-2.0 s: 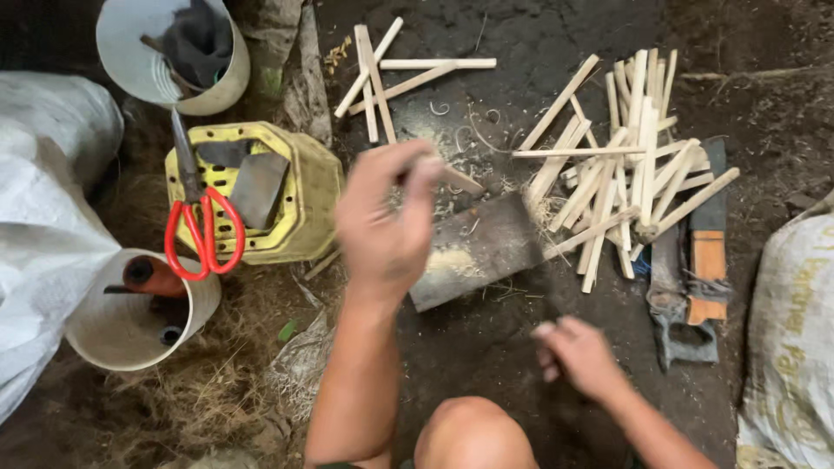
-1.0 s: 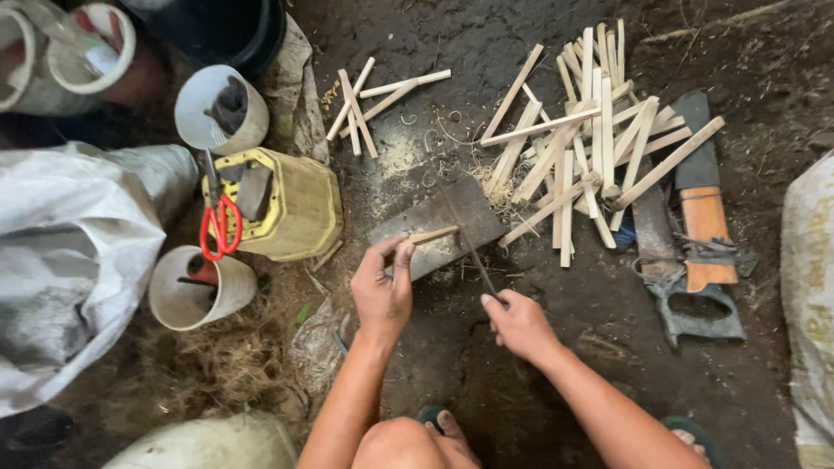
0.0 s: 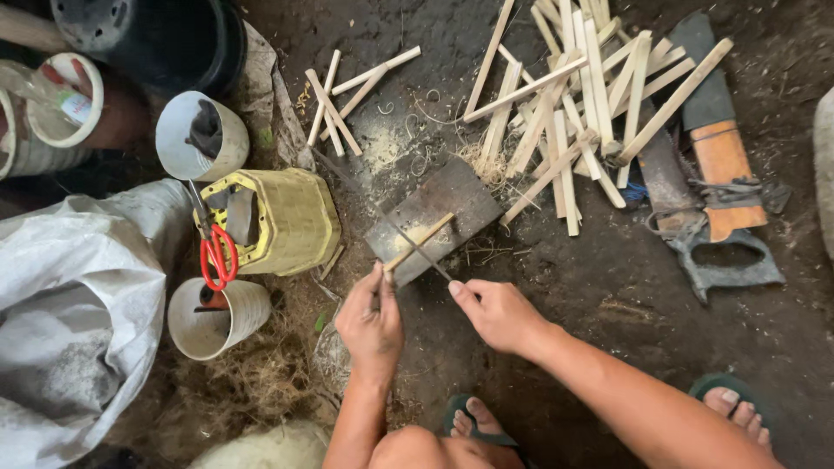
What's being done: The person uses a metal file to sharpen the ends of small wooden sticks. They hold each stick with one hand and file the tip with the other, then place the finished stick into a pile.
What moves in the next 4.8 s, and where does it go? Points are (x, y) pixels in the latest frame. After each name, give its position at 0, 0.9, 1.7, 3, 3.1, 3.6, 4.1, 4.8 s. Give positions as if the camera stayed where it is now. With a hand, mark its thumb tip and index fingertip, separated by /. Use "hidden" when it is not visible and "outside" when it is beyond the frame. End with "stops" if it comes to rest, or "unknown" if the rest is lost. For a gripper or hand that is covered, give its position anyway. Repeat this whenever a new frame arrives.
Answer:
long dark metal blade with handle: (420, 249) (462, 247) (462, 246) (422, 261) (388, 255) (472, 244) (381, 256) (393, 257)
right hand: (450, 295)/(464, 314) (482, 281)/(491, 299) (480, 281)/(494, 303) (469, 293)/(486, 309) (470, 300)/(484, 312) (490, 275)/(501, 290) (456, 302)/(473, 315) (469, 300)/(485, 312)

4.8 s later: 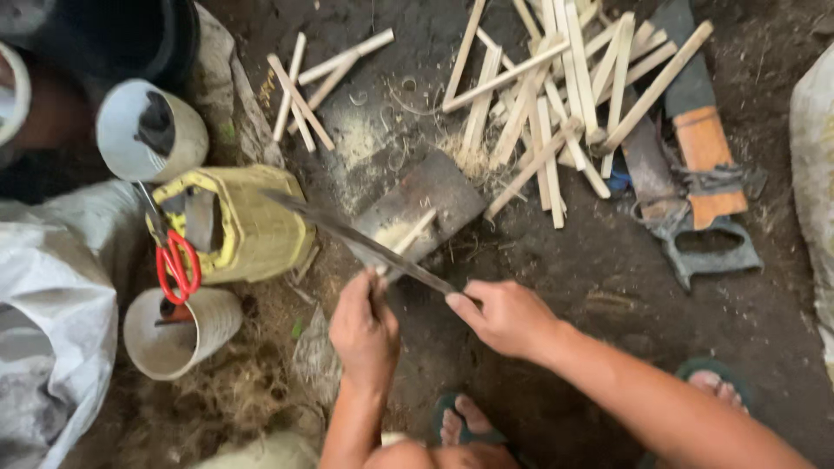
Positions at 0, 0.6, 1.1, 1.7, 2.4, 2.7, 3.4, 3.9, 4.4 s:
long dark metal blade with handle: (378, 250) (341, 257) (439, 254) (410, 261) (461, 227) (371, 250) (433, 210) (459, 231) (454, 243)
right hand: (459, 291)/(477, 302) (441, 303)/(462, 315) (461, 275)/(478, 290) (469, 283)/(484, 298) (479, 259)/(494, 278) (456, 297)/(477, 311) (481, 258)/(500, 278) (486, 262)/(503, 282) (474, 271)/(491, 298)

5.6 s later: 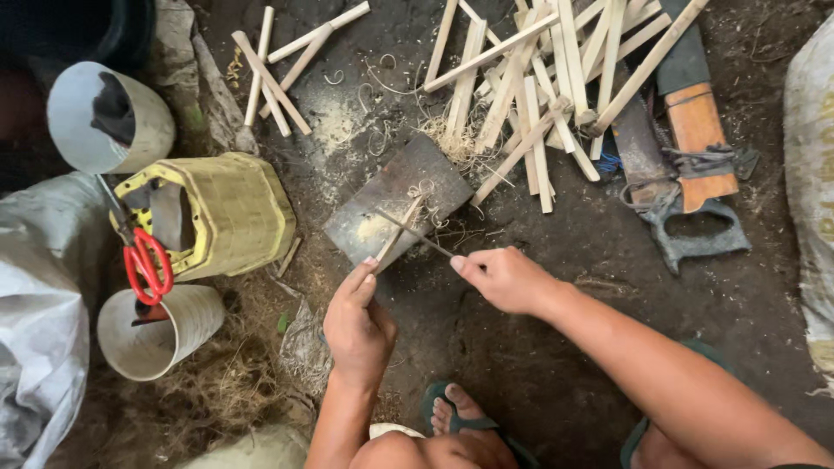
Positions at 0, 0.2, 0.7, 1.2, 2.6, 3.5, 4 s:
long dark metal blade with handle: (427, 242) (388, 259) (419, 254) (444, 228) (459, 203) (402, 193) (432, 201)
small pale wooden stick: (396, 232) (397, 230) (394, 232) (388, 241) (323, 247) (418, 273) (343, 248)
left hand: (364, 290)/(368, 278) (367, 284)/(368, 275) (362, 288)/(360, 279) (358, 283)/(351, 277) (259, 315)/(252, 311) (352, 270)/(366, 262) (283, 248)/(293, 225)
right hand: (453, 266)/(474, 287) (445, 279)/(465, 290) (454, 276)/(472, 290) (464, 260)/(482, 274) (488, 245)/(508, 236) (401, 260)/(400, 251) (469, 259)/(495, 220)

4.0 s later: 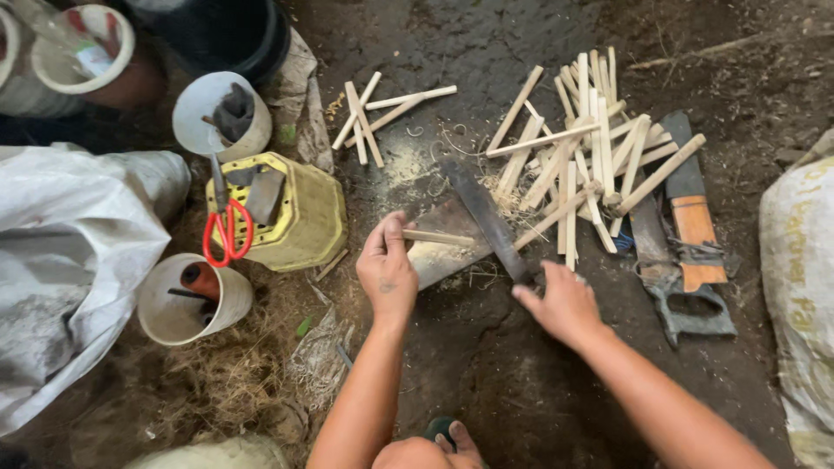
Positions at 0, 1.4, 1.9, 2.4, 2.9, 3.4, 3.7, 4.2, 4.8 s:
long dark metal blade with handle: (495, 232) (466, 264) (496, 251) (488, 261) (489, 266) (433, 239) (491, 252) (482, 269) (453, 260)
small pale wooden stick: (434, 237) (456, 231) (460, 246) (468, 237) (466, 240) (464, 236) (462, 236) (462, 243) (467, 235)
left hand: (393, 223)/(399, 212) (426, 251)/(425, 257) (433, 257)/(430, 265) (445, 261)/(443, 267) (437, 258)/(437, 264) (424, 252)/(425, 263) (428, 255)/(429, 266) (429, 252)/(429, 261) (437, 253)/(438, 261)
right hand: (516, 286)/(543, 260) (496, 286)/(503, 307) (506, 283)/(512, 302) (511, 287)/(515, 308) (510, 292)/(519, 313) (486, 295)/(493, 312) (500, 276)/(507, 300) (498, 287)/(507, 308) (488, 291)/(495, 308)

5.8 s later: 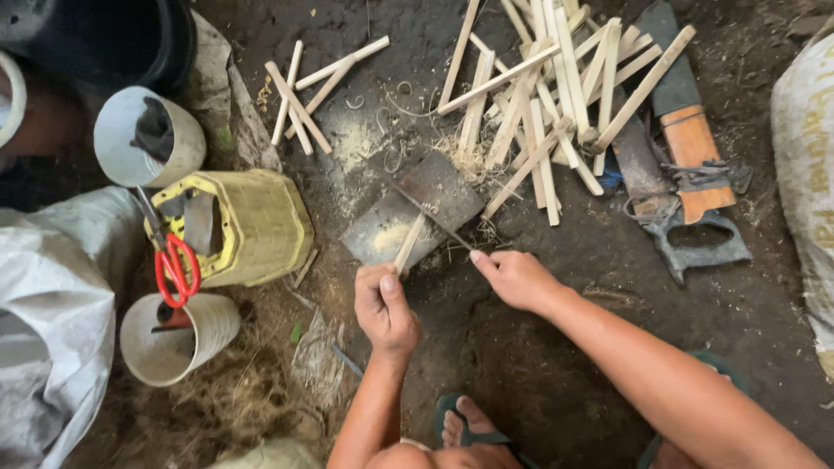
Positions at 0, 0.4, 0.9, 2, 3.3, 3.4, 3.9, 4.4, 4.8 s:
long dark metal blade with handle: (443, 227) (446, 227) (450, 226) (449, 225) (438, 267) (451, 235) (409, 268) (444, 232) (468, 240)
small pale wooden stick: (408, 245) (398, 234) (399, 232) (394, 237) (393, 233) (396, 235) (386, 219) (328, 242) (309, 136)
left hand: (386, 273)/(393, 272) (364, 263)/(370, 261) (362, 258)/(368, 273) (353, 262)/(360, 277) (346, 264)/(350, 274) (353, 259)/(356, 271) (343, 257)/(350, 270) (247, 295)/(270, 304) (225, 200)/(254, 196)
right hand: (473, 248)/(495, 272) (475, 253)/(497, 283) (469, 253)/(484, 276) (474, 250)/(488, 268) (458, 286)/(474, 308) (474, 254)/(492, 281) (431, 282)/(447, 300) (475, 259)/(495, 281) (485, 277)/(504, 275)

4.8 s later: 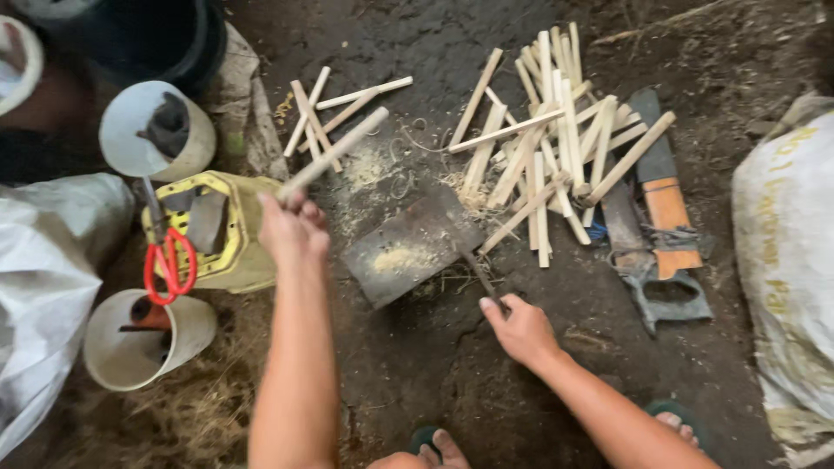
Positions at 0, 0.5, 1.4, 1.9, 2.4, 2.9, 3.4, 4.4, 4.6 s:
long dark metal blade with handle: (474, 267) (456, 249) (445, 245) (471, 245) (451, 262) (449, 272) (443, 284) (449, 263) (452, 244)
small pale wooden stick: (334, 152) (335, 123) stops
small pale wooden stick: (523, 214) (523, 214) (376, 279) (390, 252) (406, 253) (417, 250) (421, 249) (415, 249) (411, 242)
left hand: (257, 193)/(285, 194) (384, 269)/(392, 279) (329, 267)/(319, 246) (363, 260)/(346, 242) (393, 270)/(386, 261) (393, 275)/(388, 272) (399, 275)/(398, 271) (387, 278)/(381, 284) (385, 269)/(379, 266)
right hand: (486, 304)/(501, 306) (520, 224)/(523, 242) (457, 299)/(466, 256) (500, 282)/(532, 270) (471, 293)/(470, 319) (468, 289)/(480, 316) (470, 295)/(484, 317) (468, 292)/(480, 310) (479, 279)/(495, 305)

